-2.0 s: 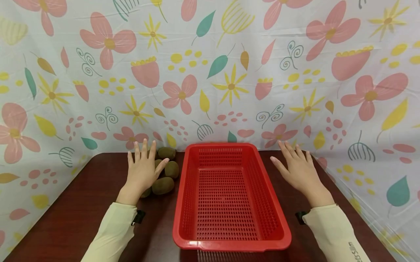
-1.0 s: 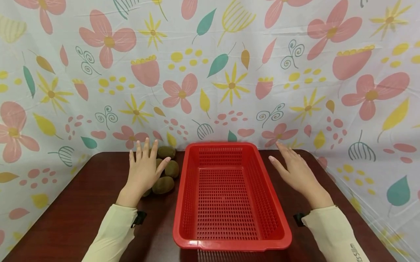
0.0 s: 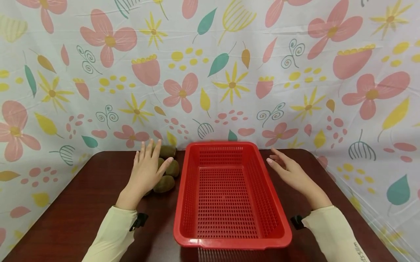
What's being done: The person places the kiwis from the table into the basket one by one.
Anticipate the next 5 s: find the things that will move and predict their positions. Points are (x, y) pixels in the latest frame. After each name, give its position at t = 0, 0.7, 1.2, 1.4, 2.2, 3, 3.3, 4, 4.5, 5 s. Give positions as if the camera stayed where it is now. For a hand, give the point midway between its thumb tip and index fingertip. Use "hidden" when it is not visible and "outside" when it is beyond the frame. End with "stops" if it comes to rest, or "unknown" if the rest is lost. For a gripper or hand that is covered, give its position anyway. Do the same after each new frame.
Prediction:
left hand: (173, 149) (173, 152) (173, 154) (173, 154) (174, 163) (177, 178) (176, 183) stops
right hand: (276, 155) (274, 157) (273, 164) (272, 166) (272, 169) stops

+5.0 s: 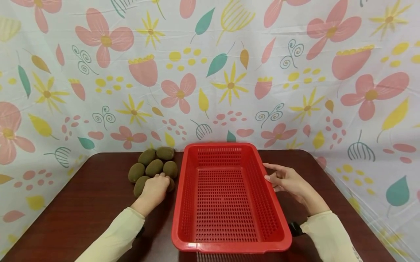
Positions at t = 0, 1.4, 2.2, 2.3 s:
brown kiwi: (168, 184) (173, 157) (197, 137) (201, 136)
left hand: (173, 187) (180, 161) (204, 140) (207, 140)

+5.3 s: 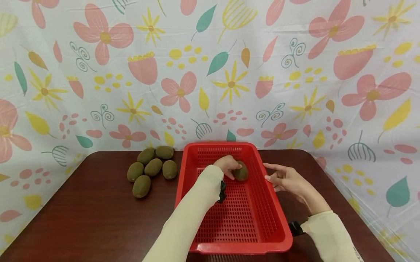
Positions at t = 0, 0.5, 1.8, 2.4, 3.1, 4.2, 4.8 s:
left hand: (246, 165) (243, 161) (184, 150) (175, 161) (181, 163) (182, 162) (178, 155)

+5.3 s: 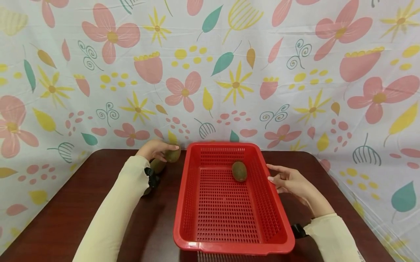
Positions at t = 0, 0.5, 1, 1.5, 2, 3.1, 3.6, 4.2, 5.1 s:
brown kiwi: (173, 154) (182, 146) (203, 141) (220, 151) (222, 164) (227, 172) stops
left hand: (178, 146) (188, 139) (210, 134) (228, 144) (230, 159) (236, 166) (232, 163) (227, 150) (196, 146)

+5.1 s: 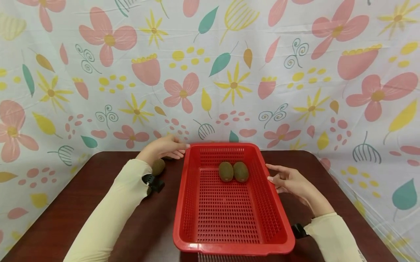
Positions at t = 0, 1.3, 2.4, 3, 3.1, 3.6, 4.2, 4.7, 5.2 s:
brown kiwi: (144, 186) (144, 186) (150, 186) (151, 180) (152, 175) (178, 151) (199, 147) (210, 154) (211, 164)
left hand: (195, 147) (149, 178) (159, 184) (158, 178) (162, 173) (186, 146) (207, 139) (220, 149) (221, 158)

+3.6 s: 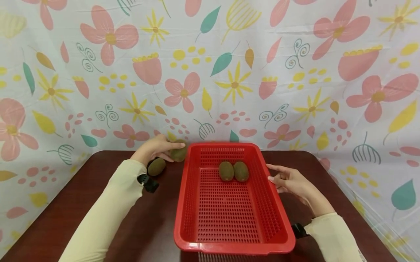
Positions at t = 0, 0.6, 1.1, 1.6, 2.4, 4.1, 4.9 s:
brown kiwi: (178, 151) (199, 147) (211, 154) (212, 164) (210, 171) (207, 171) (207, 171)
left hand: (187, 146) (208, 139) (220, 148) (221, 158) (219, 163) unknown

